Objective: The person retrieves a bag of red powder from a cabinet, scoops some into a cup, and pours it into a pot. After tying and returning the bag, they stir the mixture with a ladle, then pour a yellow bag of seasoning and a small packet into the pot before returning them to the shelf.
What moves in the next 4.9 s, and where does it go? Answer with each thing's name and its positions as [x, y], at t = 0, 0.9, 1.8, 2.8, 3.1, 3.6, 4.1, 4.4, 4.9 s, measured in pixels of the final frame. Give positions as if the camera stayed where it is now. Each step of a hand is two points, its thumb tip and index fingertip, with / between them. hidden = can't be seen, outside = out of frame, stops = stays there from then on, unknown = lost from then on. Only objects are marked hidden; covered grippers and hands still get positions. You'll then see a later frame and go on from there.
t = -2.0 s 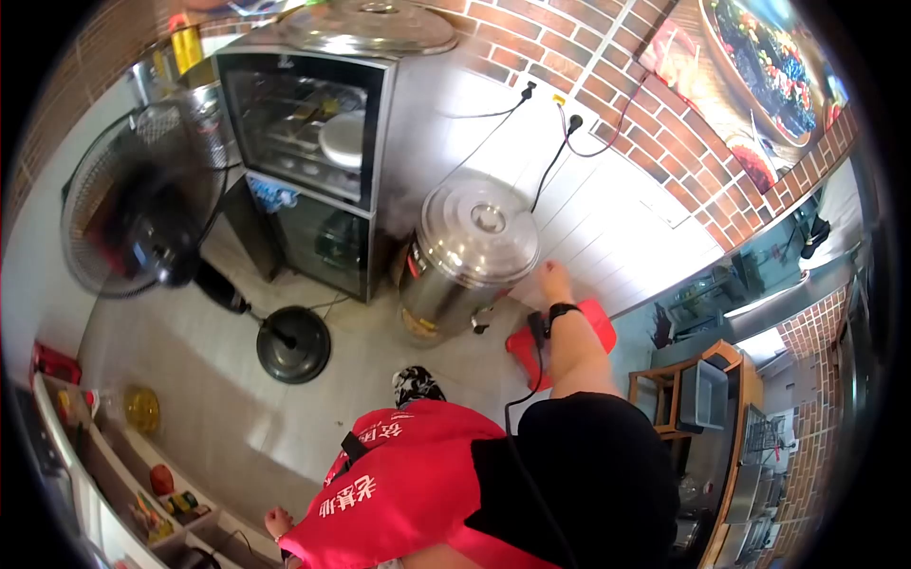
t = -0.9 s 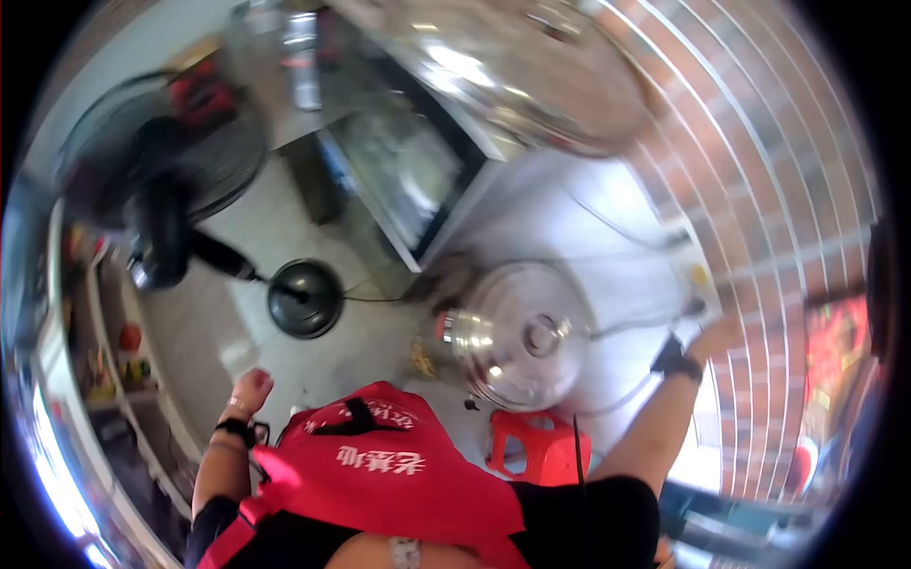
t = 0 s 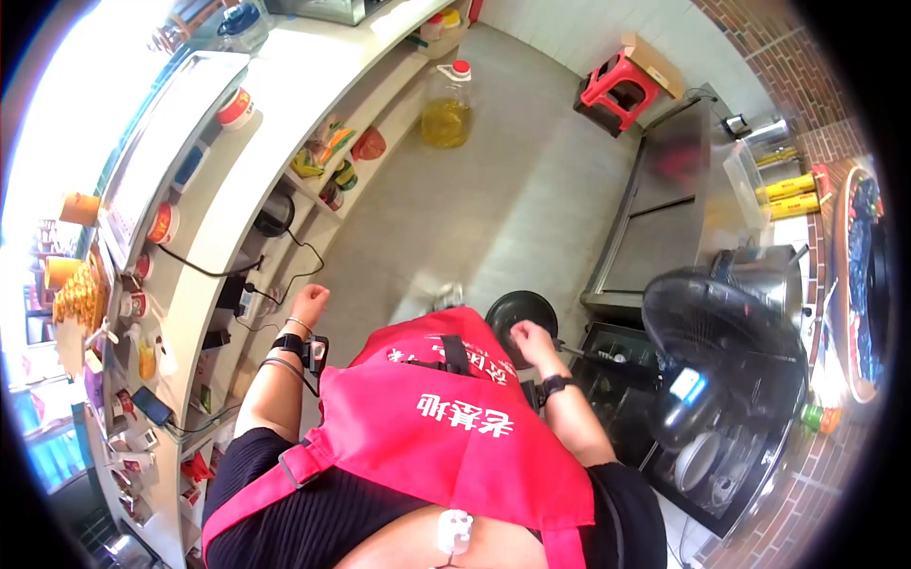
stainless steel sliding cabinet door: [648, 252] [648, 252] [645, 262] [665, 192] [663, 196] [672, 199] stops
left hand: [329, 288]/[328, 290] [402, 125]/[400, 126] [722, 191]/[724, 190] [709, 230]/[710, 235] [709, 229]/[710, 233] [708, 227]/[712, 234] [707, 212]/[708, 217] [703, 215]/[704, 221] [704, 229]/[710, 234]
right hand: [512, 328]/[514, 328] [561, 152]/[558, 159] [655, 287]/[653, 293] [676, 209]/[682, 218] [674, 209]/[679, 218] [669, 269]/[669, 276] [693, 298]/[693, 305] [696, 292]/[700, 298] [684, 286]/[687, 293]

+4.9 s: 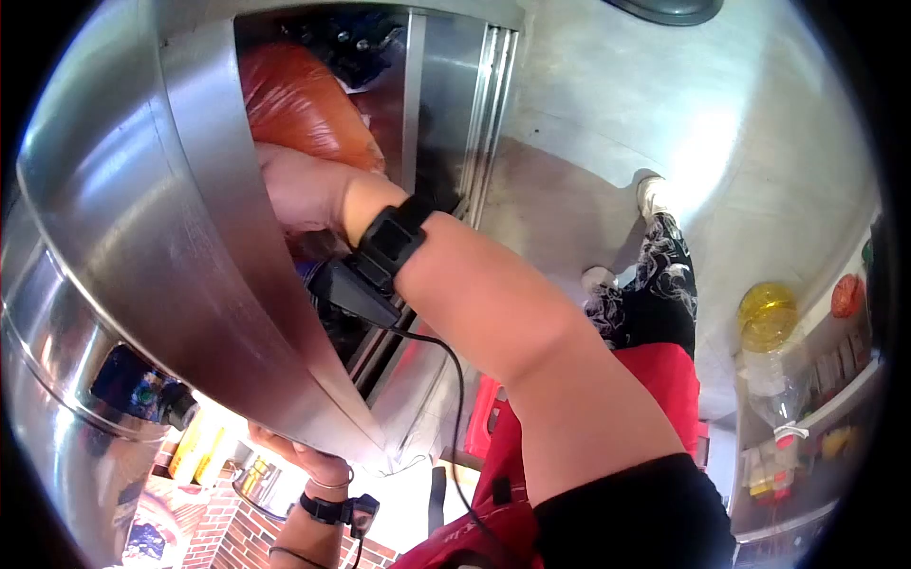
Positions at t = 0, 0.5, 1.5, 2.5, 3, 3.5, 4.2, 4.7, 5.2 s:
clear plastic bag of red powder: [302, 117] [446, 251] outside [267, 555] [257, 566] [263, 547] [264, 532] [256, 529] [254, 544]
left hand: [290, 430]/[265, 403] [286, 434]/[278, 411] outside [237, 532]/[236, 525] [209, 541]/[221, 533] [251, 528]/[245, 515] [272, 499]/[276, 498] [264, 497]/[267, 492] [240, 517]/[237, 506]
right hand: [211, 209]/[190, 189] [375, 299]/[329, 251] outside [247, 530]/[230, 513] [248, 528]/[234, 510] [229, 518]/[218, 501] [223, 502]/[218, 487] [198, 495]/[206, 491] [200, 503]/[202, 500]

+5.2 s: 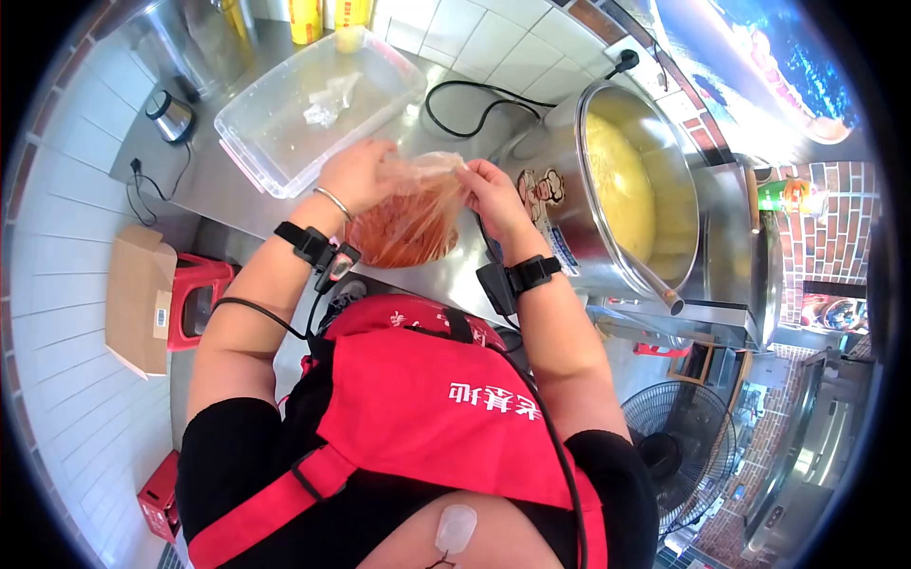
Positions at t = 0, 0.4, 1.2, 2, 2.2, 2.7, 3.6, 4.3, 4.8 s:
clear plastic bag of red powder: [406, 220] [397, 222] [395, 222] [382, 220] [388, 220] [390, 215] [396, 220] [412, 221] [415, 227]
left hand: [397, 170]/[388, 149] [352, 177]/[341, 186] [333, 211]/[327, 191] [297, 199]/[290, 170] [283, 194]/[276, 153] [330, 206]/[334, 153] [379, 180]/[395, 128] [452, 209]/[463, 194] [487, 338]/[513, 333]
right hand: [462, 165]/[460, 171] [485, 182]/[481, 196] [483, 191]/[506, 156] [409, 211]/[418, 211] [434, 220]/[435, 211] [478, 214]/[506, 168] [500, 239]/[524, 207] [495, 328]/[504, 317] [491, 455]/[500, 446]

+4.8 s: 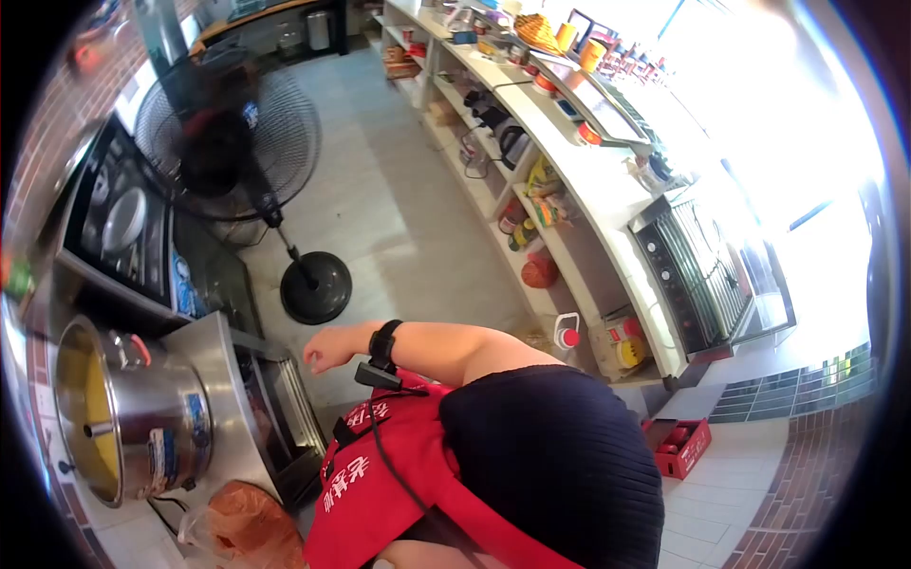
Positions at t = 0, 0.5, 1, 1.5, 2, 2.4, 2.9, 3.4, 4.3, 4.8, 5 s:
red paper cup: hidden hidden hidden [408, 39] [408, 39] [408, 39] [408, 39] [400, 34] [363, 52] [450, 78] [515, 96]
left hand: [210, 550]/[193, 555] [340, 295]/[331, 281] [405, 178]/[402, 174] [399, 117]/[395, 119] [373, 78]/[369, 81] [346, 43]/[343, 45] [346, 45]/[342, 48] [348, 42]/[346, 45] [390, 53]/[384, 59] [439, 83]/[456, 97] [494, 93]/[517, 107]
right hand: [317, 371]/[309, 357] [475, 228]/[469, 229] [513, 159]/[511, 162] [472, 107]/[471, 110] [418, 67]/[416, 68] [395, 48]/[395, 53] [396, 42]/[401, 40] [394, 38]/[398, 38] [363, 50]/[359, 52] [435, 69]/[440, 71] [490, 77]/[512, 80]

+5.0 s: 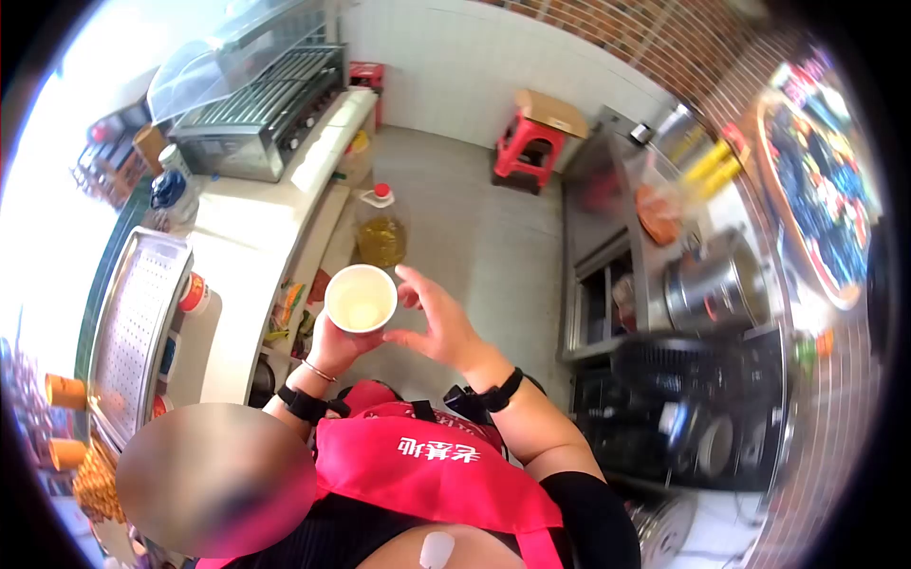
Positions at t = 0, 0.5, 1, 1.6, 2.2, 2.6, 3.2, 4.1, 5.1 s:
red paper cup: [360, 302] [453, 126] [589, 123] [688, 180] [701, 182] [684, 187] [672, 203] [673, 210] [673, 215]
left hand: [385, 326]/[372, 286] [461, 142]/[452, 120] [579, 139]/[583, 119] [659, 157]/[663, 157] [694, 181]/[693, 185] [681, 161]/[684, 165] [673, 155]/[677, 161] [665, 158]/[668, 163] [661, 161]/[661, 163]
right hand: [390, 333]/[399, 272] [455, 137]/[471, 100] [585, 128]/[603, 118] [680, 175]/[694, 191] [692, 177]/[707, 191] [679, 191]/[692, 191] [668, 206]/[678, 207] [671, 215]/[679, 211] [664, 210]/[684, 224]

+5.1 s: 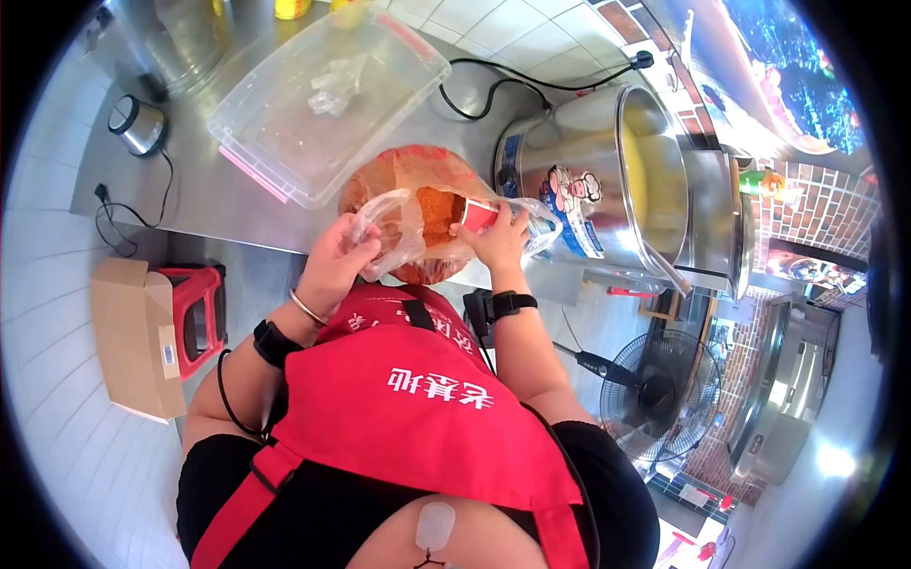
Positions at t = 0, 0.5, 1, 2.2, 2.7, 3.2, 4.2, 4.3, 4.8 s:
clear plastic bag of red powder: [414, 215] [413, 212] [417, 213] [445, 219] [454, 229] [474, 233] [475, 220] [475, 222] [459, 221]
red paper cup: [480, 218] [456, 209] [439, 217] [464, 224] [509, 244] [681, 225] [700, 169] [704, 171] [684, 192]
left hand: [375, 239]/[377, 231] [364, 219]/[371, 209] [378, 214]/[391, 209] [354, 195]/[378, 203] [392, 221]/[410, 229] [413, 233]/[423, 238] [410, 239]/[419, 238] stops
right hand: [457, 230]/[503, 198] [444, 225]/[478, 185] [419, 225]/[453, 191] [477, 233]/[477, 208] [537, 254]/[512, 226] [711, 248]/[675, 211] [699, 180]/[725, 155] [698, 182]/[730, 163] [666, 206]/[697, 177]

